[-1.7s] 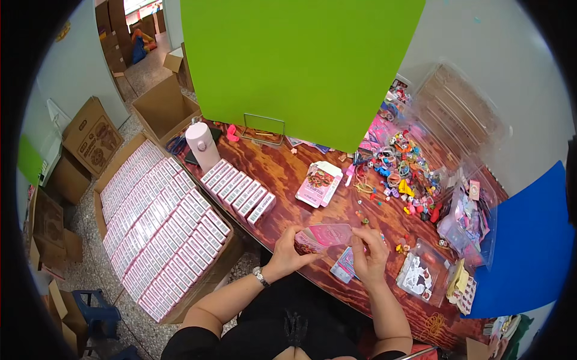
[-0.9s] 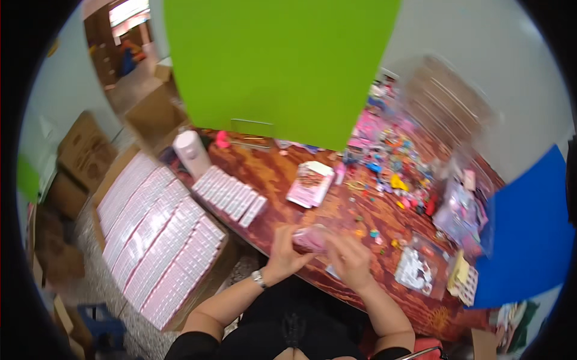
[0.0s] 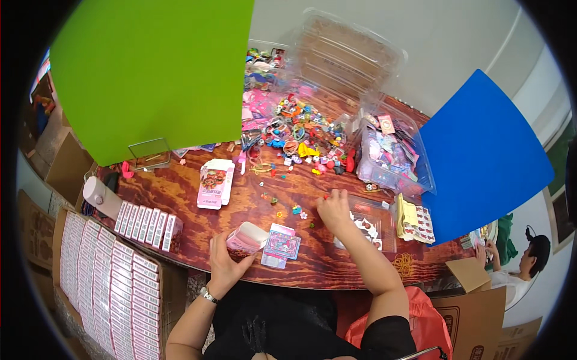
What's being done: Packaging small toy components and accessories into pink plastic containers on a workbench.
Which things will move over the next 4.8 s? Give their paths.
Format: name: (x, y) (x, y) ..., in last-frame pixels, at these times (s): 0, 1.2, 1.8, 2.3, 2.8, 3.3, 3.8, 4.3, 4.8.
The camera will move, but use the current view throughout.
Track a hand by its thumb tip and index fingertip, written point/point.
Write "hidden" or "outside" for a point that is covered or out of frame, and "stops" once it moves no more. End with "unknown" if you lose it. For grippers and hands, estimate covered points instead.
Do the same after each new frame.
pink toy box: (243, 241) (246, 237) (259, 229) (261, 234) (265, 240) (270, 246) (273, 247) stops
yellow hair tie: (261, 167) (281, 167) (293, 194) (257, 215) (257, 227) (277, 232) hidden hidden hidden
left hand: (251, 254)/(231, 232) (253, 253)/(234, 224) (266, 246)/(247, 220) (269, 248)/(250, 214) (276, 255)/(252, 219) (277, 258)/(257, 223) (279, 262)/(264, 229) stops
right hand: (323, 205)/(324, 204) (295, 174)/(294, 169) (302, 213)/(304, 206) (269, 232)/(264, 217) (273, 238)/(272, 228) (280, 247)/(279, 234) (296, 254)/(286, 242) (361, 229)/(368, 218) (356, 229)/(358, 221)

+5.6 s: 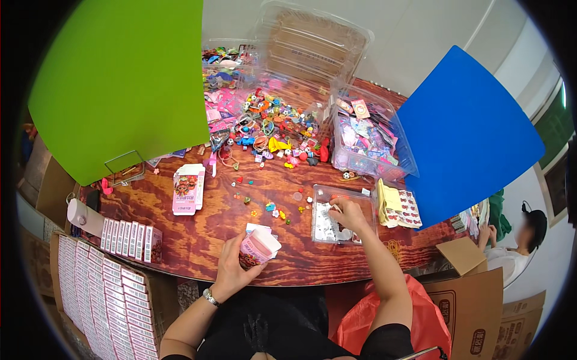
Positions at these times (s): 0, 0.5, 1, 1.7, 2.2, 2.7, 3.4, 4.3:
pink toy box: (257, 247) (260, 248) (262, 242) (248, 239) (245, 245) (244, 243) (247, 242) (159, 240)
small white picture sticker: (334, 209) (334, 208) (336, 207) (242, 233) hidden hidden hidden hidden
left hand: (262, 264)/(244, 233) (266, 266)/(246, 234) (266, 258)/(246, 228) (264, 253)/(230, 218) (260, 257)/(237, 231) (257, 256)/(231, 227) (257, 258)/(226, 224) (170, 243)/(158, 225)
right hand: (329, 214)/(332, 206) (329, 213)/(333, 206) (330, 212)/(333, 209) (266, 243)/(259, 235) (260, 247)/(256, 239) (257, 248)/(253, 240) (257, 246)/(251, 236) (198, 215)/(191, 198)

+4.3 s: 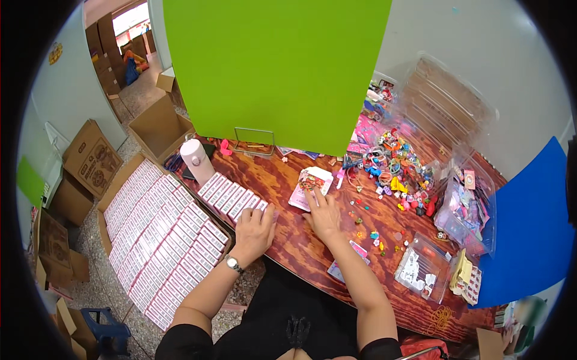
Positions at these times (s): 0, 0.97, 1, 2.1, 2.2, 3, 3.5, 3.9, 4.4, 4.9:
pink toy box: (267, 216) (263, 219) (265, 221) (275, 239) stops
pink toy box: (311, 187) (317, 202) (319, 204) (325, 232) (330, 237) (331, 244) (332, 242) (334, 245) (331, 253) (330, 245)
left hand: (273, 224)/(273, 204) (268, 222)/(266, 197) (273, 222)/(270, 196) (332, 248)/(315, 217) (332, 249)/(320, 219) (332, 257)/(332, 226) (328, 257)/(329, 225) (329, 259)/(329, 225) (339, 268)/(331, 225) (331, 261)/(324, 228)
right hand: (306, 213)/(308, 197) (325, 229)/(325, 216) (326, 232)/(326, 220) (332, 249)/(337, 238) (333, 248)/(336, 238) (336, 248)/(338, 238) (340, 250)/(340, 239) (338, 254)/(341, 240) (348, 247)/(345, 238) (362, 265)/(368, 257)

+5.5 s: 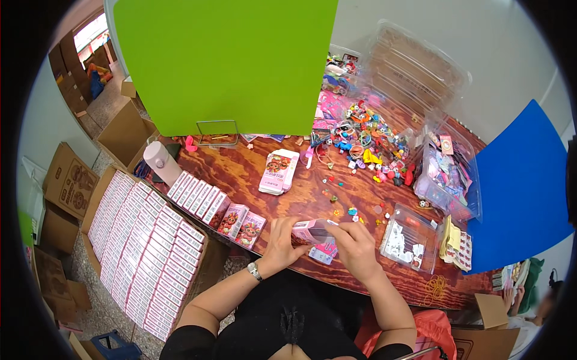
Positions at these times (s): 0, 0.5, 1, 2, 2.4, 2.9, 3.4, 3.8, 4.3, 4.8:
pink toy box: (307, 233) (307, 232) (317, 237) (317, 240) (318, 239) (324, 242) (323, 240) (317, 252) (316, 249) (309, 241)
small white picture sticker: hidden hidden hidden (401, 240) (410, 235) (339, 229) hidden hidden hidden hidden
left hand: (310, 246)/(299, 218) (305, 247)/(299, 218) (314, 251)/(310, 222) (314, 254)/(310, 224) (315, 254)/(310, 224) (329, 256)/(321, 226) (328, 257)/(317, 223) (323, 264)/(310, 237) (317, 260)/(310, 236) (309, 257)/(301, 227)
right hand: (337, 236)/(331, 226) (386, 229)/(387, 218) (412, 259)/(414, 253) (396, 242)/(402, 238) (411, 236)/(413, 233) (345, 240)/(346, 232) (337, 250)/(340, 236) (328, 268)/(330, 259) (334, 257)/(334, 246) (350, 166)/(353, 160)

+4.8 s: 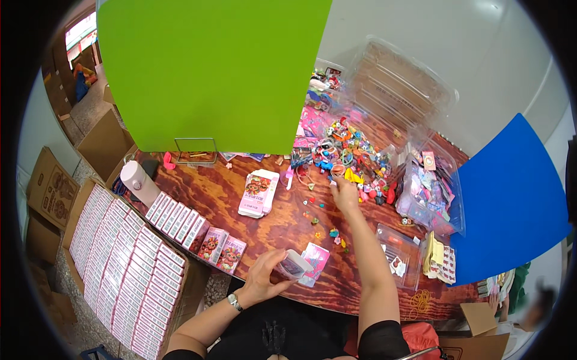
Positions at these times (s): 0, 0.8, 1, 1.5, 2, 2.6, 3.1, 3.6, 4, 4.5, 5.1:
pink toy box: (292, 265) (288, 266) (291, 266) (292, 267) (290, 267) (284, 250) (282, 248) (276, 250) (281, 257) (282, 260) (282, 254)
thin hair tie with charm: (333, 182) (312, 177) (317, 186) (309, 202) (309, 204) (310, 217) (279, 228) hidden hidden hidden hidden
pink and white plastic toy: (289, 177) (289, 177) (289, 177) (289, 177) (289, 177) (289, 177) (289, 177) (289, 177) (289, 177) (290, 172) (303, 187)
left hand: (293, 281)/(284, 253) (291, 283)/(280, 253) (294, 283)/(283, 252) (295, 285)/(282, 253) (293, 285)/(282, 253) (292, 268)/(275, 234) (292, 267)/(273, 231) (289, 267)/(265, 230) (291, 274)/(272, 240) (291, 278)/(274, 242) (294, 275)/(275, 236)
right hand: (332, 186)/(335, 179) (312, 173)/(313, 174) (321, 181)/(321, 180) (313, 200)/(314, 200) (313, 199)/(313, 199) (314, 223)/(315, 218) (289, 233)/(289, 227) (283, 236)/(281, 227) (289, 224)/(278, 215) (294, 189)/(292, 185) (300, 182)/(309, 183)

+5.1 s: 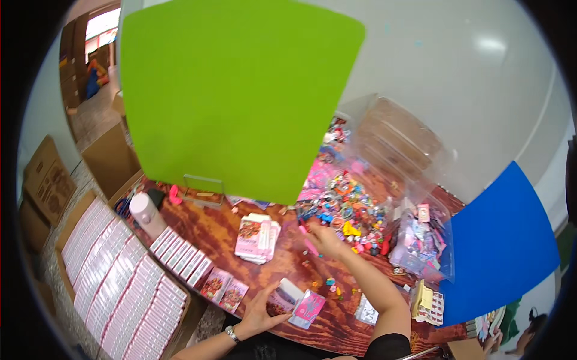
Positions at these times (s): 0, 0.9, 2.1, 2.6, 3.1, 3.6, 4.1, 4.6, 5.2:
pink toy box: (233, 295) (233, 295) (233, 295) (233, 295) (233, 295) (233, 295) (235, 288) (219, 280) (217, 278)
pink toy box: (283, 299) (296, 289) (300, 286) (295, 289) (291, 291) (293, 294) (267, 303) (232, 284) (228, 283)
pink toy box: (215, 285) (215, 285) (215, 285) (215, 285) (215, 285) (215, 285) (215, 280) (210, 275) (208, 273)
left hand: (293, 318)/(277, 283) (303, 306)/(290, 267) (306, 300)/(297, 275) (298, 301)/(288, 269) (294, 302)/(280, 270) (292, 307)/(282, 276) (241, 310)/(242, 289) (222, 291)/(221, 277) (226, 299)/(223, 281)
right hand: (304, 234)/(312, 235) (425, 146)/(438, 135) (313, 285)/(314, 278) (306, 291)/(305, 282) (305, 294)/(301, 285) (296, 298)/(295, 277) (280, 302)/(272, 291) (245, 287)/(238, 277) (242, 298)/(242, 287)

